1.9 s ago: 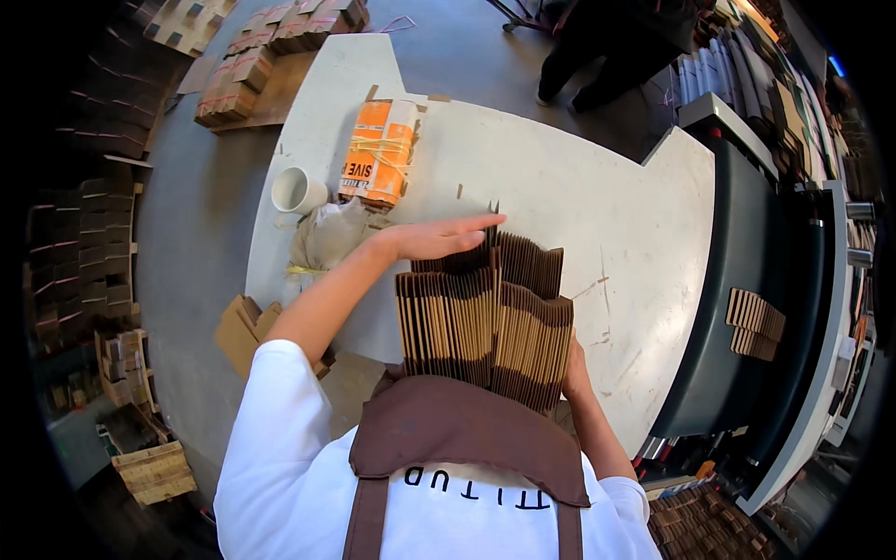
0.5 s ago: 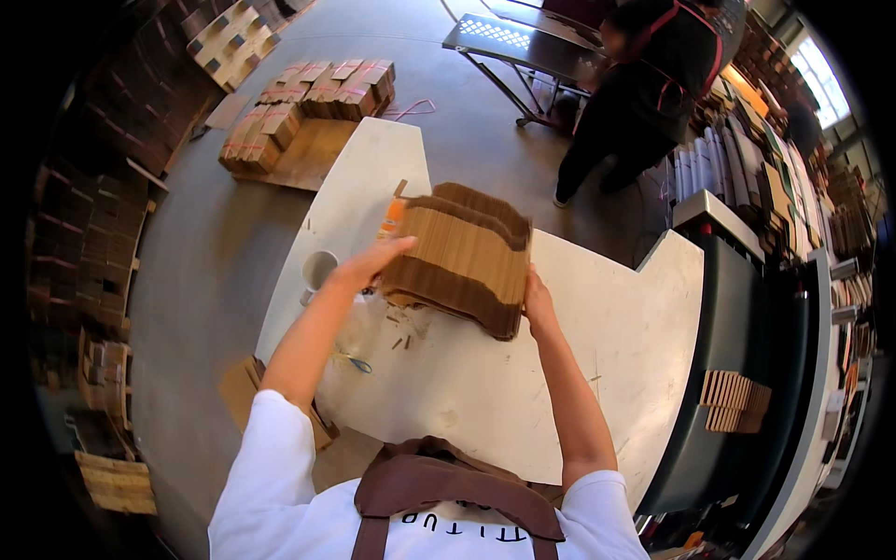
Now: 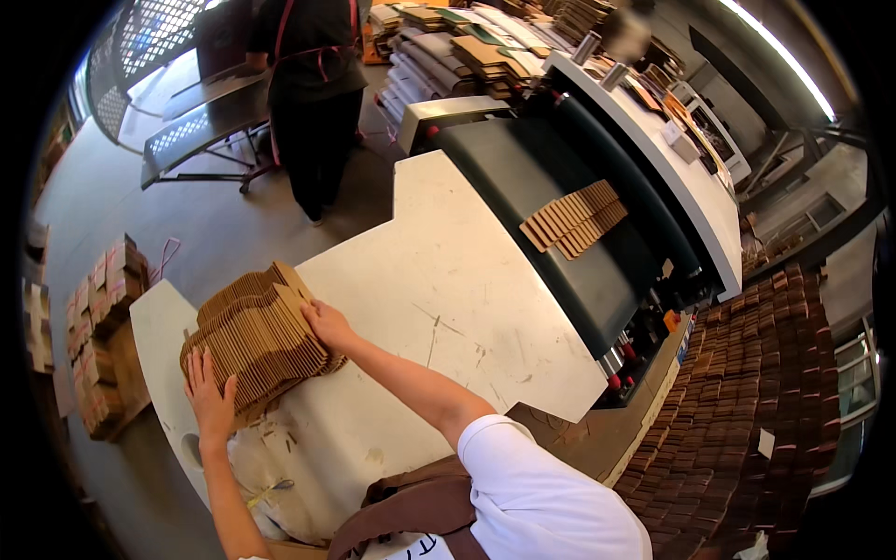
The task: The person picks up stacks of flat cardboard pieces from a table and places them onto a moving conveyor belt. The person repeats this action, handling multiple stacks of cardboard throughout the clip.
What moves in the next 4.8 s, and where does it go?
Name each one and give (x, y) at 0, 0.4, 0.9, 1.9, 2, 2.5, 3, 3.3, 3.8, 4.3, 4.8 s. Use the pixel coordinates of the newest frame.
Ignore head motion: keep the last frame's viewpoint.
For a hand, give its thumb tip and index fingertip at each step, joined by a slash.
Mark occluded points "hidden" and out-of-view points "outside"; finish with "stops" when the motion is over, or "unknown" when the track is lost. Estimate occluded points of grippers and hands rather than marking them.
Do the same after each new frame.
thick stack of flat cardboard pieces: (256, 340) (255, 332) (275, 337) (311, 317) stops
stack of flat cardboard pieces: (574, 218) (574, 218) (574, 218) (595, 223) (598, 221) (608, 209) (605, 212) (609, 211) (608, 210) (628, 217) (636, 218)
left hand: (232, 376)/(207, 347) (311, 358)/(298, 328) (394, 336)/(380, 319) (526, 257)/(520, 260) (534, 253)/(524, 254) (568, 237)/(556, 233) (576, 236)/(566, 233) (574, 235)/(565, 233) (593, 226)/(585, 225) (559, 255)/(547, 249) (609, 236)/(604, 213)
right hand: (305, 303)/(308, 305) (312, 322)/(313, 323) (516, 379)/(511, 372) (558, 368)/(553, 366) (559, 360)/(554, 359) (604, 255)/(606, 249) (594, 233)/(604, 223) (594, 232)/(604, 223) (625, 207)/(628, 205) (602, 241)/(609, 231) (619, 233)/(610, 226)

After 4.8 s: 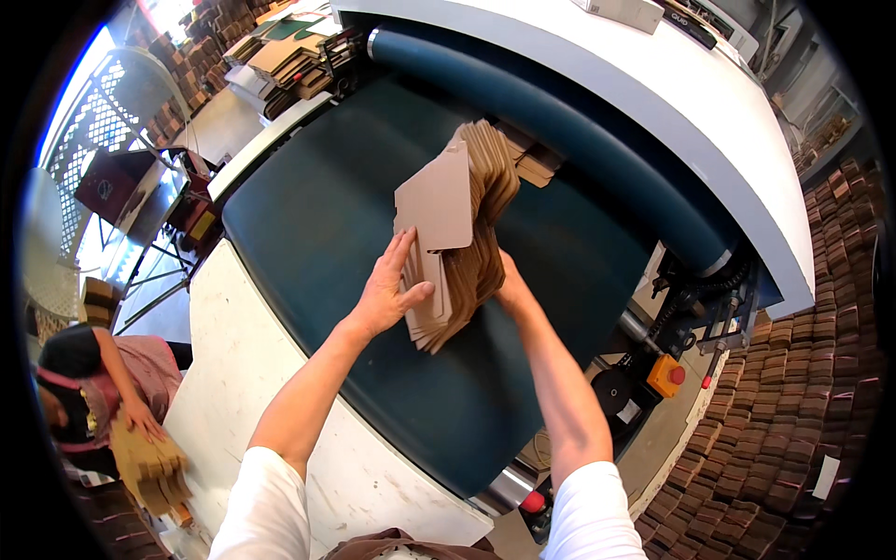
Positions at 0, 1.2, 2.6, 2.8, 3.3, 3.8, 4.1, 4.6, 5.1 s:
stack of flat cardboard pieces: (452, 235) (252, 545) (255, 558) outside (247, 550) (236, 530) (244, 519) (244, 512) (229, 502)
left hand: (426, 287)/(409, 234) (273, 547)/(267, 508) (244, 537)/(232, 496) (245, 542)/(252, 506) (251, 532)/(241, 502) (251, 539)/(233, 515) (261, 526)/(241, 508) (280, 523)/(262, 507) (289, 524)/(277, 508)
right hand: (478, 249)/(472, 230) (300, 524)/(321, 496) (305, 553)/(312, 516) (306, 557)/(316, 519) (302, 556)/(315, 520) (276, 514)/(288, 500) (286, 486)/(289, 480) (186, 417)/(192, 406) (186, 382)/(190, 374)

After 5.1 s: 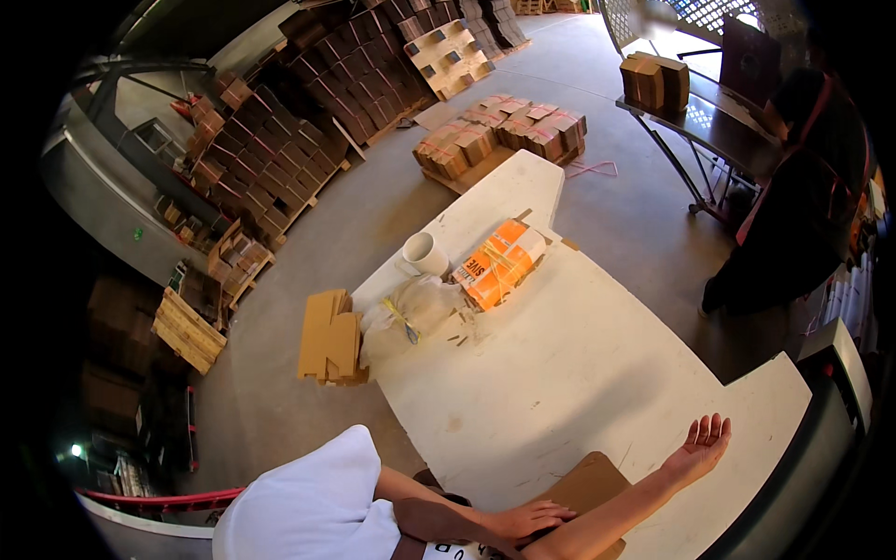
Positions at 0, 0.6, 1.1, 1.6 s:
stack of flat cardboard pieces: (581, 501) (581, 501) (577, 513) (528, 491)
left hand: (544, 537)/(564, 523) (542, 530)/(557, 519) (552, 517)/(571, 513) (505, 483)/(529, 461)
right hand: (731, 435)/(729, 419) (740, 442)/(738, 427) (621, 543)/(609, 544) (567, 526)/(575, 514)

